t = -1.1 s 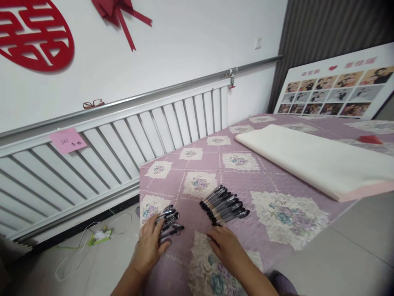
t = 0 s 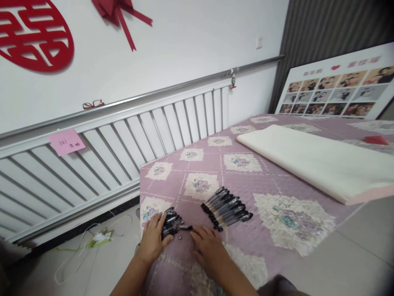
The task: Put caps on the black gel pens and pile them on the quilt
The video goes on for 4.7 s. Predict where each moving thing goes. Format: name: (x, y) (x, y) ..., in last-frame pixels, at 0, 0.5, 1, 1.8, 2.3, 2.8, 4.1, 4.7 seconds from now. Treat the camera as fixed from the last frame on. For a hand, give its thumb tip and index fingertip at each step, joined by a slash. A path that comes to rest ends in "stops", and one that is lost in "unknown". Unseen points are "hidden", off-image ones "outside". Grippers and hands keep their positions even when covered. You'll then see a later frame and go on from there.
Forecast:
black gel pen: (235, 222) (235, 222) (235, 223) (228, 229) (211, 243) (200, 256) (196, 257) (193, 252)
left hand: (168, 234)/(166, 215) (168, 230)/(165, 212) (195, 252)/(202, 238) (182, 251)/(186, 244) (191, 257)/(198, 245) (195, 256)/(200, 253) (195, 256)/(198, 256) (191, 255)/(197, 248)
right hand: (194, 250)/(188, 234) (189, 245)/(186, 232) (231, 220)/(227, 213) (247, 233)/(241, 224) (222, 248)/(219, 246) (202, 261)/(202, 259) (201, 253)/(208, 266) (221, 240)/(221, 242)

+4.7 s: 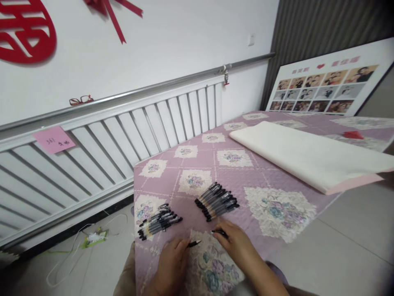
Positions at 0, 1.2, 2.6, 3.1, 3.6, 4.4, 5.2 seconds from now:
black gel pen: (187, 246) (185, 247) (186, 246) (185, 246) (185, 247) (185, 248) (164, 243)
pen cap: (219, 233) (202, 232) (202, 234) (204, 232) (205, 232) (194, 240) hidden
left hand: (185, 248)/(191, 241) (186, 248)/(189, 246) (187, 248)/(190, 247) (186, 247)/(189, 246) (186, 248)/(190, 246) (184, 250)/(190, 233) (178, 238)/(180, 233)
right hand: (213, 232)/(213, 234) (195, 246)/(196, 242) (196, 247)/(195, 240) (204, 237)/(205, 239) (207, 231)/(204, 230) (197, 231)/(192, 231) (201, 232)/(198, 233)

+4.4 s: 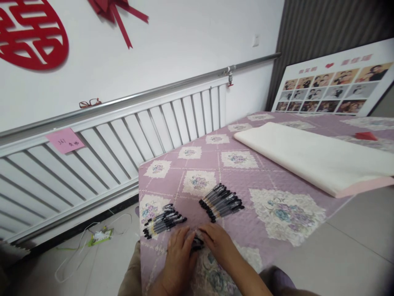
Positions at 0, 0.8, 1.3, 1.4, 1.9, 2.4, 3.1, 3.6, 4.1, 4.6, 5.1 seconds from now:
black gel pen: (190, 248) (169, 243) (162, 235) (162, 235) (160, 239) stops
black gel pen: (228, 213) (228, 213) (228, 213) (228, 213) (228, 213) (228, 213) (226, 213) (224, 219) (216, 221) (198, 249) (193, 251)
left hand: (188, 251)/(194, 234) (182, 238)/(185, 233) (172, 229)/(173, 224) (171, 232)/(171, 224) (158, 242)/(159, 242) (174, 242)/(175, 240) (166, 236)/(165, 233) (159, 234)/(162, 232) (187, 253)/(193, 245) (188, 254)/(194, 244) (190, 253)/(193, 252)
right hand: (202, 232)/(197, 231) (206, 233)/(202, 234) (206, 233)/(202, 234) (206, 234)/(202, 234) (206, 234)/(202, 235) (225, 219)/(220, 217) (235, 215)/(234, 206) (236, 218)/(233, 210) (232, 226)/(227, 220) (202, 249)/(200, 249) (201, 251)/(200, 252)

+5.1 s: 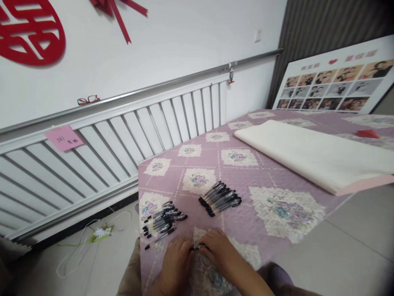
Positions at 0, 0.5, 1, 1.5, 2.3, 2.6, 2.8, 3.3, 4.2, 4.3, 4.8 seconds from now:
black gel pen: (193, 248) (191, 246) (190, 246) (189, 247) (189, 247) (188, 247) (189, 247) (189, 246) (187, 247) stops
pen cap: hidden (208, 238) (208, 233) (205, 232) hidden hidden hidden (205, 239) (198, 241) (195, 241) (195, 243)
left hand: (189, 250)/(193, 249) (190, 249)/(195, 246) (190, 248)/(195, 245) (189, 249)/(193, 245) (190, 248)/(193, 247) (190, 248)/(194, 247) (190, 248)/(194, 247) (190, 248)/(194, 246) (189, 249)/(193, 242) stops
right hand: (200, 248)/(199, 249) (209, 240)/(207, 240) (208, 233)/(205, 229) (199, 240)/(202, 245) (201, 243)/(201, 244) (199, 244)/(200, 243) (200, 243)/(200, 243) (201, 243)/(200, 243) (198, 242)/(196, 243) (196, 242)/(193, 243) (193, 244)/(192, 245)

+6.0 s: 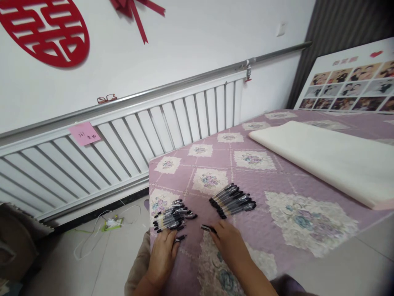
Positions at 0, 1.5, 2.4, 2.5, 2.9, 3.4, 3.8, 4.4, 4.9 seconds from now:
black gel pen: (173, 242) (172, 232) (173, 232) (173, 233) (170, 235) stops
black gel pen: (239, 210) (239, 210) (241, 215) (241, 216) (242, 223) (210, 243) (207, 247) (196, 251) (190, 248)
left hand: (175, 241)/(177, 232) (178, 236)/(178, 226) (179, 238)/(180, 229) (180, 241)/(181, 231) (187, 250)/(193, 242) (189, 254)/(193, 242) (193, 256)/(196, 249) (191, 251)/(195, 251) (188, 249)/(192, 250)
right hand: (213, 231)/(209, 230) (225, 217)/(221, 213) (241, 218)/(236, 208) (241, 219)/(236, 212) (240, 225)/(234, 219) (214, 241)/(210, 237) (224, 244)/(217, 237) (202, 254)/(200, 250) (217, 240)/(214, 239)

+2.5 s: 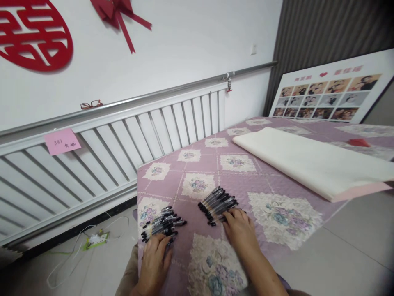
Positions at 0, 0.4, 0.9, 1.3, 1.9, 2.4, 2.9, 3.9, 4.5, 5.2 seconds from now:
black gel pen: (227, 218) (228, 224) (199, 248) (195, 253) (185, 258) (179, 256) stops
left hand: (169, 249)/(170, 238) (176, 259)/(182, 249) (179, 262)/(182, 249) (182, 264)/(185, 256) (180, 259)/(184, 258) (178, 257)/(182, 258) (178, 258)/(182, 258) stops
right hand: (227, 221)/(223, 214) (226, 227)/(221, 221) (203, 246)/(198, 242) (212, 248)/(206, 241) (191, 261)/(189, 257) (206, 245)/(203, 243) (196, 246)/(195, 244) (192, 254)/(193, 256) (191, 256)/(191, 255) (190, 256)/(191, 254)

